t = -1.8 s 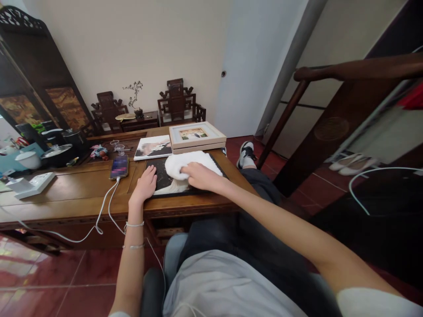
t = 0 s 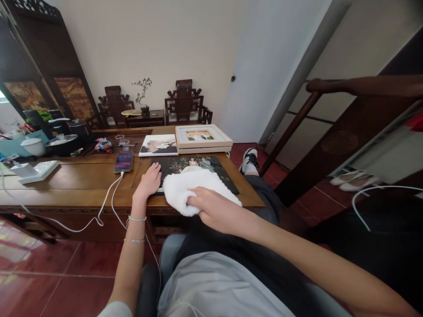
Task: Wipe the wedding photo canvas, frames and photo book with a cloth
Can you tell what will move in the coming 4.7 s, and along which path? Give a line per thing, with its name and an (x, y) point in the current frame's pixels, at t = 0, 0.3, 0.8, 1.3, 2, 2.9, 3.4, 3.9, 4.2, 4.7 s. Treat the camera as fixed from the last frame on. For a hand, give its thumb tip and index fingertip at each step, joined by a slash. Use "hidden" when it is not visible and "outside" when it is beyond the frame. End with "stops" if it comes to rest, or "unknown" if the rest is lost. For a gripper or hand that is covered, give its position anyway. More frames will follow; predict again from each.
white fluffy cloth: (196, 188) (188, 164) (181, 180) (200, 167) (191, 157) (215, 166) (213, 159) (225, 182) (209, 156) (220, 174)
left hand: (161, 173)/(163, 166) (160, 171)/(161, 163) (155, 160)/(158, 157) (161, 170)/(162, 166) (163, 172)/(165, 168) unknown
right hand: (205, 210)/(189, 214) (187, 173)/(176, 174) (187, 196)/(177, 203) (208, 178)/(195, 181) (194, 161)/(185, 162) (231, 179)/(224, 181) (225, 170)/(216, 172) (248, 198)/(243, 203) (221, 165)/(211, 167) (233, 189)/(220, 192)

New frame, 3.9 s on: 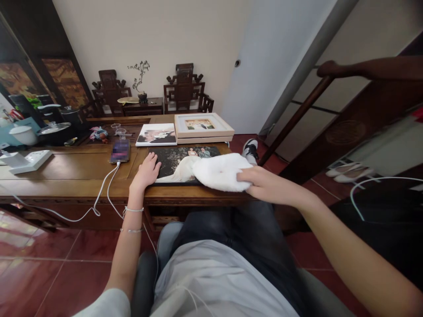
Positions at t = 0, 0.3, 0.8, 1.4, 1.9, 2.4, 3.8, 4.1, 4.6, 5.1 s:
white fluffy cloth: (225, 172) (208, 146) (219, 163) (208, 149) (216, 164) (203, 158) (189, 144) (193, 166) (187, 157) (178, 165)
left hand: (160, 163)/(159, 156) (160, 162)/(160, 154) (160, 163)/(160, 155) (160, 162)/(159, 155) (160, 163)/(160, 156) (160, 163)/(160, 156) (160, 163)/(160, 156) (160, 163)/(160, 156) (159, 162)/(160, 155) (153, 149)/(154, 143)
right hand: (247, 188)/(242, 193) (220, 155)/(209, 157) (232, 179)/(219, 182) (218, 160)/(207, 163) (225, 179)/(213, 181) (211, 170)/(199, 173) (186, 151)/(178, 151) (196, 181)/(182, 183) (187, 168)/(177, 170) (179, 179)/(171, 187)

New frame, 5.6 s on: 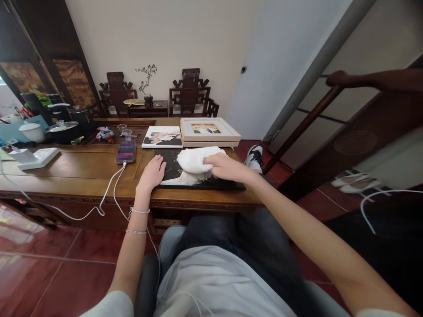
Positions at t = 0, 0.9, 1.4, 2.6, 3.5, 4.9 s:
white fluffy cloth: (200, 160) (211, 148) (235, 187) (235, 187) (221, 168) (209, 181)
right hand: (215, 169)/(206, 174) (218, 154)/(209, 155) (254, 209)/(244, 215) (255, 210)/(248, 215) (232, 183)/(220, 186) (221, 200)/(205, 203)

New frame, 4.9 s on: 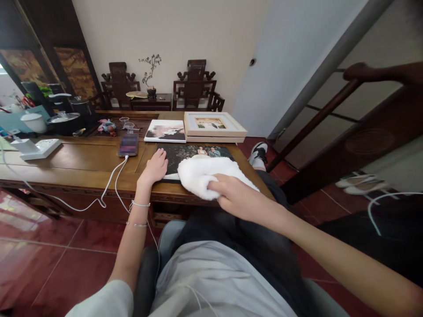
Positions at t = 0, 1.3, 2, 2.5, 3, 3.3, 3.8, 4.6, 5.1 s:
white fluffy cloth: (212, 176) (197, 160) (199, 169) (201, 155) (192, 172) (221, 175) (187, 142) (233, 147) (229, 181)
left hand: (167, 160)/(168, 153) (166, 159)/(168, 152) (166, 158)/(168, 152) (165, 156)/(168, 149) (163, 143)/(166, 143) (166, 156)/(168, 153) stops
right hand: (223, 196)/(206, 198) (197, 172)/(186, 173) (196, 185)/(184, 186) (199, 167)/(188, 166) (193, 191)/(181, 194) (235, 195)/(221, 199) (181, 147)/(172, 146) (234, 158)/(222, 156) (246, 201)/(235, 207)

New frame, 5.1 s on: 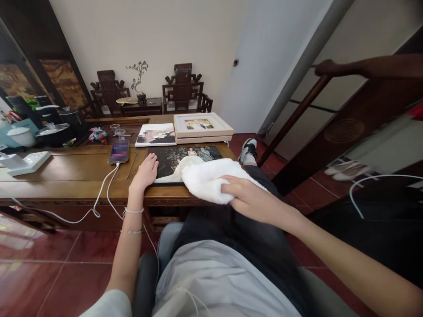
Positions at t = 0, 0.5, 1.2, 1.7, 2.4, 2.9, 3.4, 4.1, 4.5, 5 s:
white fluffy cloth: (217, 180) (208, 143) (221, 175) (205, 144) (204, 162) (199, 153) (199, 168) (193, 162) (189, 168) (179, 145)
right hand: (234, 199)/(224, 205) (214, 150)/(203, 151) (240, 192)/(233, 197) (211, 151)/(201, 154) (210, 173)/(199, 176) (201, 165)/(190, 166) (202, 182)/(190, 184) (194, 174)/(184, 177) (192, 181)/(182, 184) (176, 153)/(168, 155)

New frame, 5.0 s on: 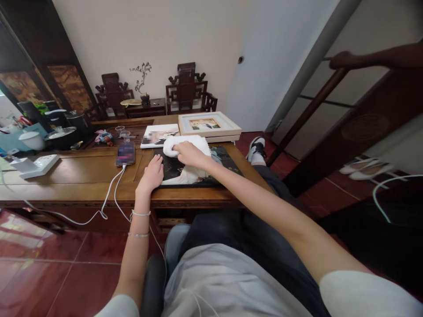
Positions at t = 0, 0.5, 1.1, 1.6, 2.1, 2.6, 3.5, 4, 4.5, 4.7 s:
white fluffy cloth: (186, 145) (210, 183) (186, 154) (220, 166) (182, 147) (220, 144) (217, 143) (235, 179) (205, 147) (204, 146)
left hand: (162, 165)/(166, 157) (162, 164)/(165, 157) (156, 150)/(159, 145) (164, 162)/(166, 158) stops
right hand: (183, 154)/(175, 156) (222, 204)/(209, 209) (183, 165)/(174, 167) (232, 183)/(222, 187) (180, 151)/(169, 150) (223, 150)/(211, 150) (219, 151)/(206, 152) (246, 202)/(230, 207) (205, 156)/(193, 157) (202, 156)/(192, 157)

